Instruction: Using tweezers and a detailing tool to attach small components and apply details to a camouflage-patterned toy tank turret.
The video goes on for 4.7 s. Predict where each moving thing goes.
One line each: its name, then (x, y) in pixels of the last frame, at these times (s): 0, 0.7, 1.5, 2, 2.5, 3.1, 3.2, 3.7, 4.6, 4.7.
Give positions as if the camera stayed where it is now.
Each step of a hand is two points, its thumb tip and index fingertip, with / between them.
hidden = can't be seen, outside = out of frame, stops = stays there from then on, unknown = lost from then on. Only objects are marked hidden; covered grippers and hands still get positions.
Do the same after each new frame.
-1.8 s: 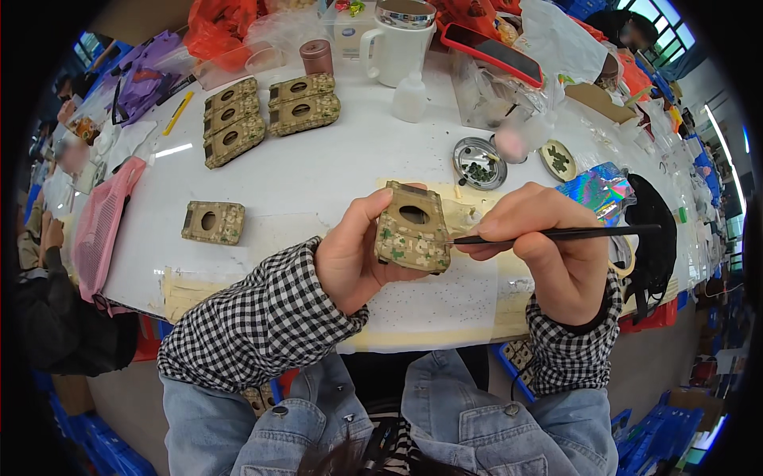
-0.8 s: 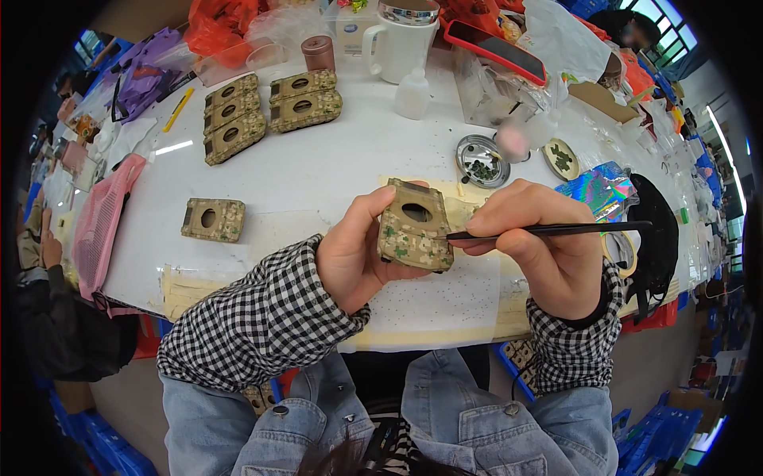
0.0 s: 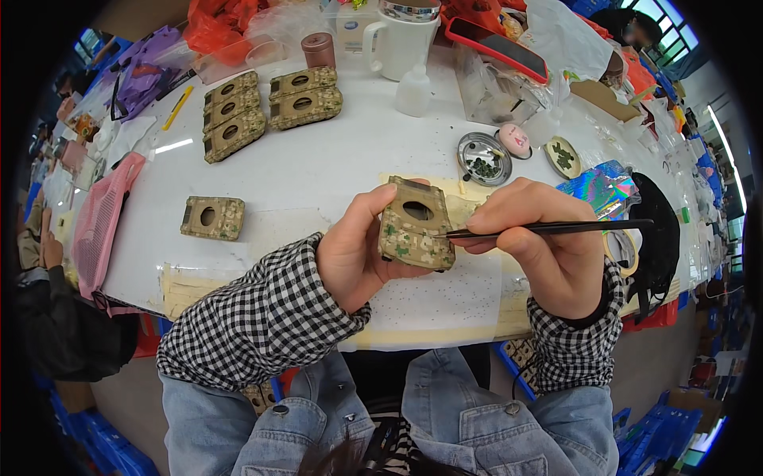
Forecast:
camouflage toy tank hull: (416, 224) (416, 223) (415, 224) (414, 223) (409, 223) (408, 229) (409, 229) (408, 229) (400, 218) (392, 210)
black tweezers: (545, 228) (544, 227) (542, 224) (583, 232) (511, 225) (528, 224) (527, 224) (523, 224) (560, 222) (541, 223)
thin applicator stick: (461, 187) (461, 187) (461, 187) (461, 187) (461, 187) (475, 219) (473, 217) (469, 217) (501, 199) (496, 202)
left hand: (383, 183)/(432, 189) (382, 183)/(433, 191) (383, 183)/(433, 192) (384, 184)/(434, 188) (379, 186)/(430, 188) (383, 189)/(438, 194) (384, 189)/(436, 195) (385, 188)/(436, 196) (370, 182)/(424, 185) (363, 177)/(417, 176)

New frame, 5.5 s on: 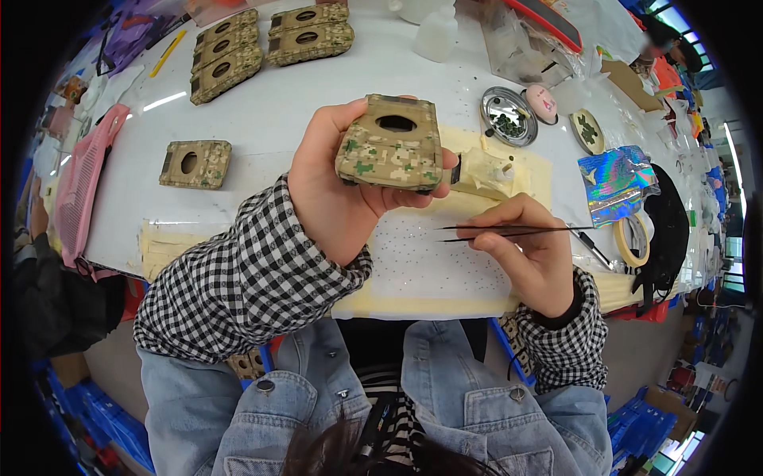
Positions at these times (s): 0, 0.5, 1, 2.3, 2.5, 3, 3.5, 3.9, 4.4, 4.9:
camouflage toy tank hull: (391, 143) (396, 150) (399, 151) (400, 152) (401, 152) (400, 152) (400, 152) (412, 161) stops
black tweezers: (519, 231) (501, 225) (502, 225) (501, 230) (501, 231) (502, 230) (508, 227) (555, 255) (537, 260) (570, 231)
right hand: (479, 240)/(480, 231) (466, 233)/(470, 227) (465, 231)/(471, 228) (465, 238)/(471, 231) (465, 236)/(471, 229) (466, 236)/(470, 230) (473, 231)/(476, 226) (505, 246)/(530, 218) (486, 252)/(515, 218) (522, 231)/(541, 197)

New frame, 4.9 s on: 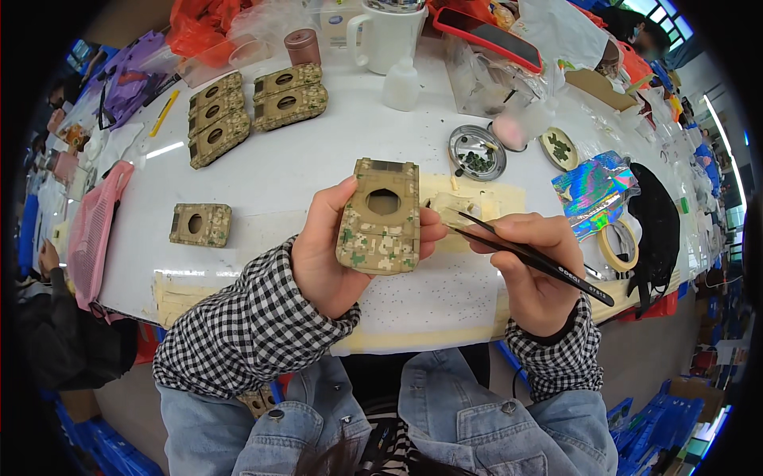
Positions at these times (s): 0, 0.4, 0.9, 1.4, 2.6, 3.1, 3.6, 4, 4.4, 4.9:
camouflage toy tank hull: (380, 215) (380, 215) (393, 220) (414, 227) (406, 251) (404, 239) stops
black tweezers: (531, 256) (531, 254) (545, 238) (549, 238) (521, 227) (522, 230) (524, 218) stops
left hand: (340, 175)/(414, 187) (338, 176)/(416, 188) (350, 173)/(416, 174) (392, 189)/(412, 148) (409, 223)/(420, 234) (412, 226)/(419, 232) stops
right hand: (485, 262)/(499, 229) (489, 262)/(498, 230) (515, 241)/(516, 212) (516, 245)/(520, 210) (489, 234)/(488, 206) (490, 236)/(487, 211) (499, 214)/(490, 203) (495, 216)/(486, 206) (494, 216)/(485, 206) (500, 209)/(489, 203)

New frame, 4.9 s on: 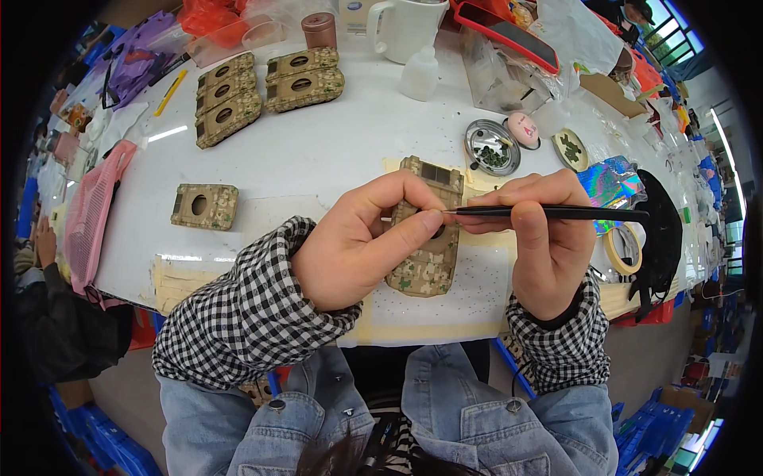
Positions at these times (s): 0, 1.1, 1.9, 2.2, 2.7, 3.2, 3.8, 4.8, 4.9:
camouflage toy tank hull: (424, 227) (417, 219) (411, 229) (419, 247) stops
black tweezers: (546, 212) (560, 221) (536, 200) (546, 189) (542, 191) (540, 190) (544, 194) stops
left hand: (431, 219)/(437, 222) (410, 181)/(436, 195) (414, 205)/(444, 200) (427, 193)/(443, 229) (423, 189)/(438, 236) (427, 193)/(441, 231) (419, 187)/(437, 227) stops
right hand: (527, 203)/(514, 197) (538, 224)/(525, 205) (518, 213)/(498, 201) (540, 181)/(509, 179) (521, 193)/(502, 185) (529, 180)/(501, 182) (528, 191)/(509, 183) (517, 196)/(501, 188) (518, 195)/(500, 188)

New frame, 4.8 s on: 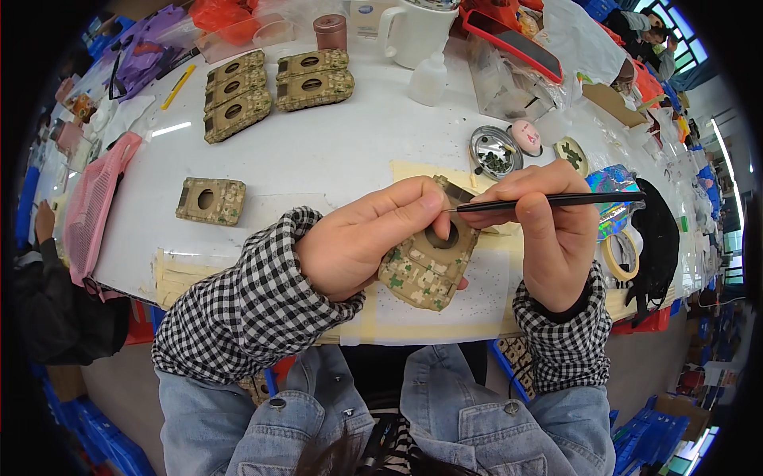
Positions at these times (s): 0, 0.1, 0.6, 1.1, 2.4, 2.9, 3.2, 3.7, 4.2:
camouflage toy tank hull: (432, 245) (431, 245) (422, 231) (424, 236) (424, 236) (424, 236) (424, 235) (422, 233) (403, 190)
black tweezers: (545, 201) (544, 201) (558, 234) (548, 246) (546, 246) (547, 246) (546, 245) (555, 234) (570, 206)
left hand: (429, 191)/(446, 229) (428, 190)/(445, 228) (411, 165)/(441, 212) stops
right hand: (522, 199)/(507, 191) (523, 198)/(506, 191) (517, 248)/(505, 228) (502, 269)/(493, 246) (493, 270)/(492, 246) (494, 270)/(491, 243) (494, 269)/(490, 242) (532, 250)/(510, 217) (579, 211)/(542, 184)

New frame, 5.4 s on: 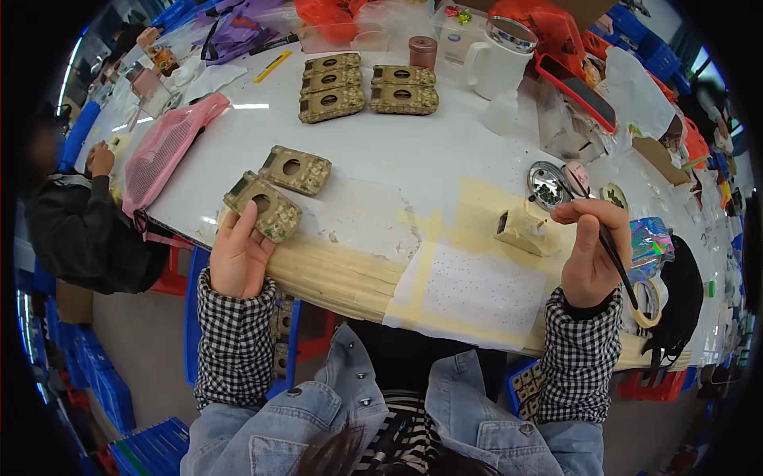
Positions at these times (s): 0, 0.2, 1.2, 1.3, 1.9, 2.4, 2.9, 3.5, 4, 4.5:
camouflage toy tank hull: (263, 207) (269, 215) (292, 208) (291, 208) (201, 337) (221, 339) stops
camouflage toy tank hull: (296, 170) (296, 170) (303, 167) (299, 170) (192, 336) (210, 336) (208, 342) (205, 331) stops
black tweezers: (604, 238) (606, 237) (603, 235) (607, 241) (616, 229) (620, 230) (617, 229) (608, 229) (603, 236) (609, 235)
left hand: (246, 206)/(259, 188) (256, 208)/(237, 188) (285, 219)/(282, 192) (281, 223)/(276, 197) (214, 349)/(202, 354) (222, 338)/(216, 346) (213, 346)/(226, 359) (203, 338)/(220, 358) (243, 365)/(257, 382) (235, 364)/(235, 374)
right hand: (586, 214)/(578, 206) (586, 213)/(579, 205) (589, 214)/(581, 198) (592, 215)/(582, 197) (615, 219)/(600, 195) (617, 218)/(603, 196) (613, 216)/(599, 196) (603, 217)/(589, 198) (600, 226)/(588, 203) (608, 227)/(598, 196)

